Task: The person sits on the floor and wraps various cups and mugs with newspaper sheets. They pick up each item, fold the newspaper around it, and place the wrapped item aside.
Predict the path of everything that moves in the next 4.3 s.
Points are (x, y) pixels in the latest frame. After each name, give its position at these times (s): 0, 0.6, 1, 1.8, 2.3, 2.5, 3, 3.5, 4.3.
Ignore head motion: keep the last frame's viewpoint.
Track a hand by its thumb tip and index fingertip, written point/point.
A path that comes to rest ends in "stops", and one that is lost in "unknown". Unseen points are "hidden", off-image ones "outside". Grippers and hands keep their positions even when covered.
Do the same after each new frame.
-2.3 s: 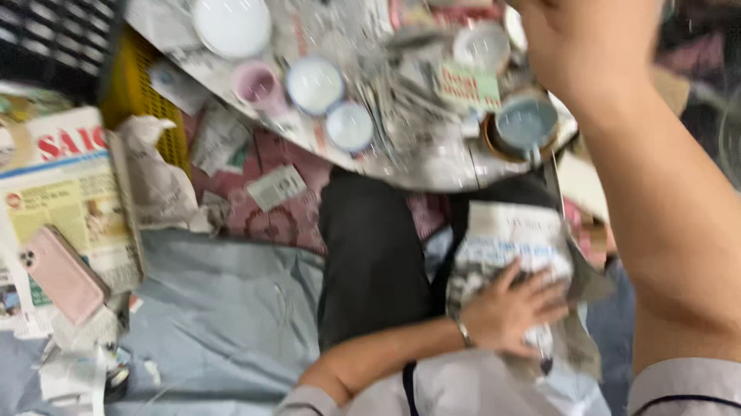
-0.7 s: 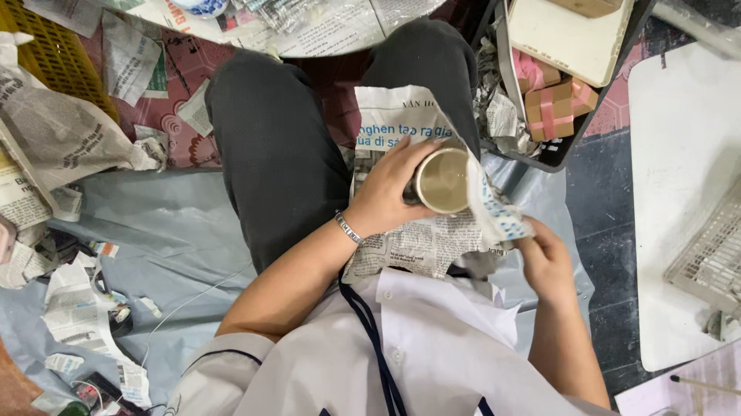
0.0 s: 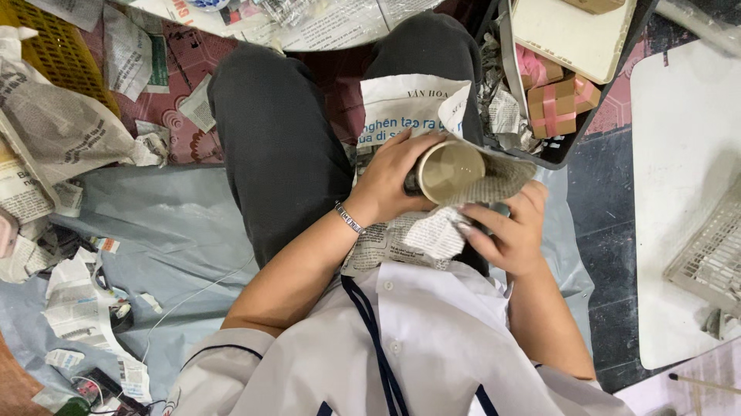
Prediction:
cream ceramic cup: (447, 172) (440, 166) (438, 169) (419, 154) (408, 141) (410, 141) (408, 149) (407, 146) hidden
newspaper sheet with blue headline: (423, 196) (412, 176) (407, 172) (394, 157) (386, 155) (388, 155) (396, 130) (380, 139) (407, 131)
left hand: (439, 206)/(440, 138) (387, 277)/(388, 231) (409, 272)/(412, 225) (423, 238)/(431, 220) (431, 238)/(436, 225) (428, 239)/(432, 224) (409, 186)/(407, 178) (410, 221)/(420, 200) (433, 199)/(431, 182)
right hand: (464, 229)/(466, 209) (453, 255)/(449, 187) (466, 243)/(439, 177) (427, 200)/(412, 174) (426, 178)/(411, 163) (423, 181)/(416, 166) (421, 207)/(423, 173) (426, 169)/(428, 145) (452, 152)/(457, 109)

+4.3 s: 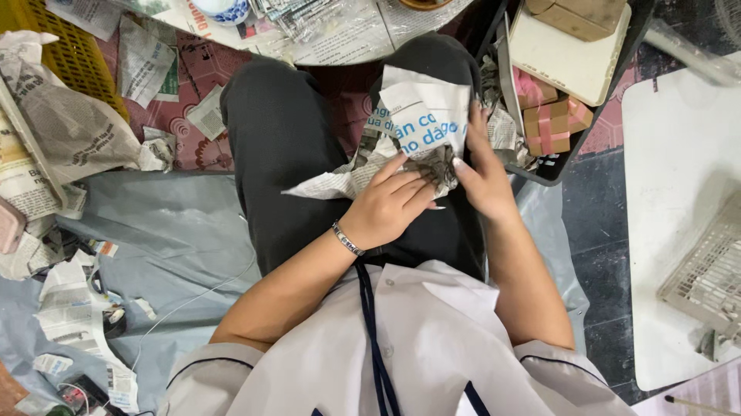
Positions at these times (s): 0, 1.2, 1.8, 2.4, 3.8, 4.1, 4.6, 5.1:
newspaper sheet with blue headline: (411, 139) (419, 130) (429, 146) (440, 156) (430, 167) (442, 158) (438, 170) (444, 167)
left hand: (434, 204)/(433, 188) (393, 177)/(410, 165) (408, 182)/(403, 145) (410, 178)/(398, 139) (415, 192)/(396, 143) (404, 177)/(409, 145) (406, 189)/(423, 147) (424, 185)/(411, 137)
right hand: (454, 160)/(459, 120) (416, 189)/(434, 184) (393, 235)/(399, 227) (444, 214)/(464, 168) (420, 206)/(428, 199) (429, 189)/(428, 178) (420, 188)/(430, 184) (491, 198)/(531, 165)

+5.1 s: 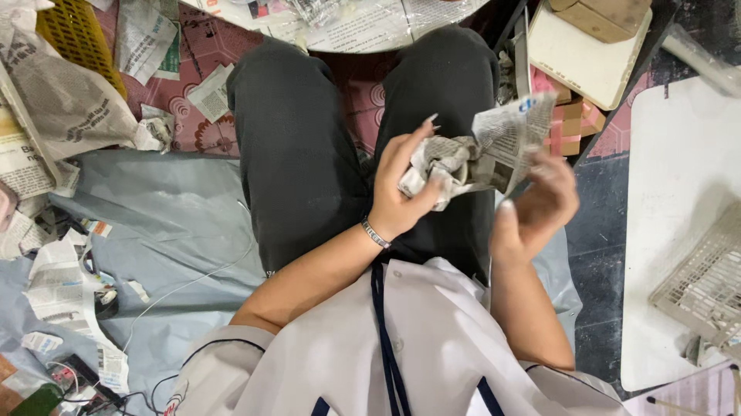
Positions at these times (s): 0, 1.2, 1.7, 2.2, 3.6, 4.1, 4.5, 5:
newspaper sheet with blue headline: (457, 162) (422, 176) (422, 195) (417, 192) (416, 158) (437, 185) (434, 181) (422, 201)
left hand: (436, 178)/(427, 128) (398, 155)/(436, 115) (434, 161)/(454, 163) (426, 153)/(441, 136) (396, 129)/(425, 135) (407, 167)/(431, 143) (416, 157)/(433, 118) (453, 180)/(462, 167)
right hand: (503, 196)/(547, 165) (434, 187)/(427, 178) (413, 230)/(431, 209) (405, 232)/(406, 199) (397, 184)/(418, 187) (460, 179)/(457, 136) (423, 204)/(460, 169) (404, 231)/(409, 200)

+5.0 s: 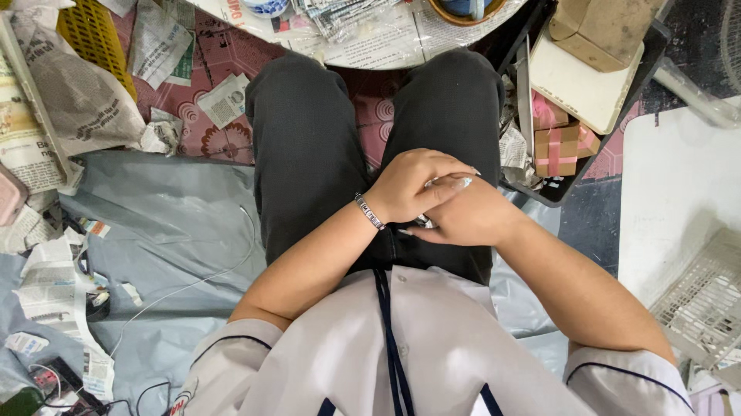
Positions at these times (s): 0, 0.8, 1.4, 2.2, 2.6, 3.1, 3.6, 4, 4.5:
newspaper sheet with blue headline: (431, 206) (452, 206) (449, 183) (462, 180) (450, 189) (457, 201) (457, 208) (456, 205) (457, 190)
left hand: (463, 186)/(471, 174) (467, 227)/(473, 173) (464, 204)/(445, 128) (491, 203)/(468, 156) (478, 181)/(452, 141) (493, 237)/(480, 225) (477, 203)/(483, 214) (471, 227)/(472, 221) (483, 233)/(458, 173)
right hand: (411, 234)/(417, 205) (483, 201)/(457, 190) (491, 168)/(465, 132) (516, 166)/(471, 140) (484, 152)/(452, 145) (517, 171)/(525, 129) (485, 163)/(463, 170) (485, 165)/(448, 155) (485, 156)/(461, 142)

